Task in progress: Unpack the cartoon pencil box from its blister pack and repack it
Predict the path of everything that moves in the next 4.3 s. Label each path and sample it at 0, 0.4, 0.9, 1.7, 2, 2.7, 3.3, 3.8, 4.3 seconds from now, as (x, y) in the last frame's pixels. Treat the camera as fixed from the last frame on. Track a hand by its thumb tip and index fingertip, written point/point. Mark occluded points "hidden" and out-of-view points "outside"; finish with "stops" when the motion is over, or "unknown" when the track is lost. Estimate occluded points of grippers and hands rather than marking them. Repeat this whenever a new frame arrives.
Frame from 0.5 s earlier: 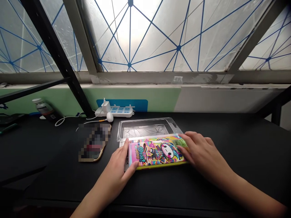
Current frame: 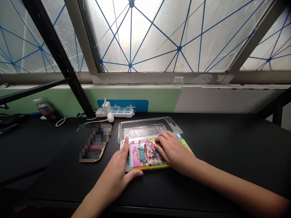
cartoon pencil box: (157, 153) (156, 155) (162, 158) (159, 131) (149, 126) (148, 128) (143, 128) stops
printed cardboard backing card: (125, 149) (125, 149) (125, 149) (125, 149) (125, 149) (125, 149) (161, 153) (165, 154) (171, 164)
left hand: (137, 168)/(128, 137) (129, 161)/(132, 144) (134, 163)/(130, 141) (142, 144)/(131, 117) (137, 132)/(130, 116) (150, 136)/(144, 123) (145, 135)/(142, 124) unknown
right hand: (155, 144)/(155, 144) (162, 149)/(162, 147) (197, 182)/(186, 144) (184, 142)/(182, 123) (167, 130)/(166, 118) (172, 142)/(167, 137) (165, 173)/(155, 152) (161, 158)/(161, 142) (162, 151)/(168, 149)

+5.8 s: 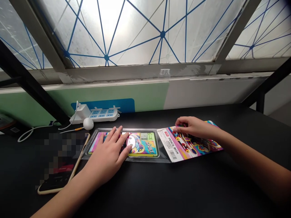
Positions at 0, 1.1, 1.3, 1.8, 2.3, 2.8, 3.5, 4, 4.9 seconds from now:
cartoon pencil box: (125, 144) (144, 149) (143, 150) hidden hidden hidden (146, 129) (146, 150) (147, 148)
clear plastic blister tray: (127, 145) (145, 150) (144, 151) (109, 156) hidden hidden (147, 129) (147, 154) (148, 152)
printed cardboard backing card: (191, 142) (189, 147) (192, 147) (157, 150) (154, 149) (154, 150) (150, 143) (151, 168) (148, 165)
left hand: (130, 145)/(129, 134) (112, 127)/(115, 126) (103, 128)/(109, 126) (102, 130)/(108, 126) (115, 141)/(111, 126) (115, 136)/(112, 128) (105, 124)/(111, 124) (125, 162)/(132, 141) (128, 163)/(135, 139)
right hand: (173, 129)/(178, 130) (169, 134)/(173, 135) (176, 139)/(171, 132) (134, 143)/(138, 135) (164, 136)/(163, 131) (164, 136)/(166, 133) (169, 138)/(181, 134) (175, 162)/(174, 164) (162, 153)/(160, 139)

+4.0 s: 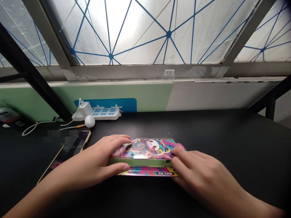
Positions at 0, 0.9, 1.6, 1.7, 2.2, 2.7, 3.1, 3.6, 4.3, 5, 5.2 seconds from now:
cartoon pencil box: (145, 151) (147, 150) (145, 148) (146, 147) hidden hidden hidden hidden (123, 156) (128, 152) (127, 147)
clear plastic blister tray: (146, 156) (148, 154) (147, 148) (147, 148) hidden hidden hidden hidden (123, 157) (128, 153) (128, 148)
printed cardboard backing card: (150, 171) (148, 167) (147, 134) (148, 140) (143, 151) (143, 149) (143, 152) (142, 152) (176, 151) (179, 151) (185, 149)
left hand: (124, 163)/(132, 142) (127, 164)/(135, 140) (127, 153)/(122, 134) (127, 152)/(121, 144) (135, 174)/(130, 151) (138, 175)/(136, 138) (128, 178)/(135, 139) (126, 174)/(133, 135) (130, 181)/(133, 139) (137, 167)/(134, 137) (131, 157)/(130, 134)
right hand: (176, 166)/(174, 168) (163, 156)/(161, 142) (170, 152)/(170, 131) (171, 149)/(168, 137) (162, 161)/(153, 152) (157, 180)/(145, 152) (128, 193)/(118, 153) (126, 200)/(113, 154) (161, 182)/(152, 153) (153, 170)/(141, 147) (158, 165)/(146, 145)

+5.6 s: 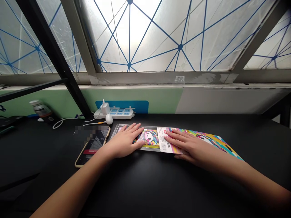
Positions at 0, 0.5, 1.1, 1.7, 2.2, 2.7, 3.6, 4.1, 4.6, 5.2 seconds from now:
cartoon pencil box: (145, 137) (143, 136) (146, 131) (152, 131) (150, 131) (150, 132) (148, 133) (149, 133) (147, 132) (157, 164)
clear plastic blister tray: (145, 139) (144, 136) (148, 132) (155, 132) (153, 132) (153, 133) (150, 133) stops
printed cardboard backing card: (198, 143) (209, 134) (204, 170) (166, 160) (163, 160) (164, 161) (158, 148) stops
left hand: (146, 142)/(144, 129) (145, 140)/(142, 127) (145, 133)/(144, 125) (149, 135)/(149, 127) (147, 136)/(147, 127) (148, 137)/(148, 128) (147, 136)/(147, 128) (147, 137)/(145, 124) (137, 133)/(131, 125) (132, 179)/(132, 151)
right hand: (175, 156)/(164, 138) (196, 140)/(174, 133) (178, 189)/(156, 166) (134, 185)/(134, 158) (133, 183)/(134, 158) (132, 181)/(133, 157) (157, 132)/(156, 131) (163, 141)/(161, 128) (167, 133)/(165, 128) (188, 177)/(181, 171)

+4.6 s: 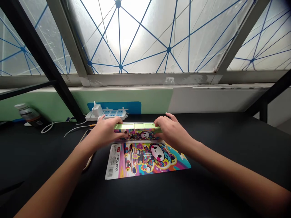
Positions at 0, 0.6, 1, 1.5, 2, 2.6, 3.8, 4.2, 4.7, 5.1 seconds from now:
cartoon pencil box: (138, 131) (146, 162) (150, 163) (153, 163) (154, 163) (150, 159) (148, 162) (151, 162) (151, 161) (144, 123)
left hand: (127, 133)/(122, 126) (122, 180)/(123, 151) (120, 177)/(117, 146) (120, 179)/(114, 142) (120, 168)/(122, 153) (122, 168)/(121, 146) (115, 168)/(117, 147) (115, 168)/(118, 147) (119, 178)/(115, 143) (129, 133)/(121, 114)
right hand: (157, 132)/(154, 127) (175, 173)/(169, 168) (174, 178)/(168, 155) (182, 141)/(180, 152) (182, 171)/(176, 155) (174, 147)/(179, 149) (170, 209)/(173, 185) (185, 180)/(176, 145) (180, 169)/(176, 143) (166, 131)/(165, 117)

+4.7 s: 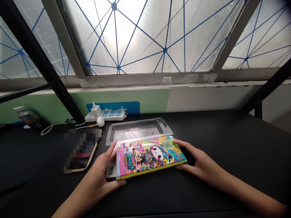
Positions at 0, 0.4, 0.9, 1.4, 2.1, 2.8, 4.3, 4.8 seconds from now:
cartoon pencil box: (150, 159) (142, 123) (139, 130) (138, 129) (136, 131) (134, 132) (132, 139) (132, 139)
clear plastic blister tray: (139, 131) (139, 131) (141, 130) (140, 129) (138, 130) (136, 132) (135, 139) (135, 139)
printed cardboard backing card: (112, 167) (112, 167) (112, 167) (143, 155) (151, 163) (169, 156) (191, 141) (194, 142)
left hand: (119, 177)/(115, 143) (128, 133)/(120, 114) (124, 135)/(120, 123) (138, 135)/(136, 124) unknown
right hand: (178, 166)/(174, 141) (164, 130)/(163, 116) (159, 134)/(155, 126) (155, 167)/(148, 155) (153, 157)/(152, 142) (165, 137)/(172, 137) (167, 131)/(167, 129) (167, 133)/(170, 133)

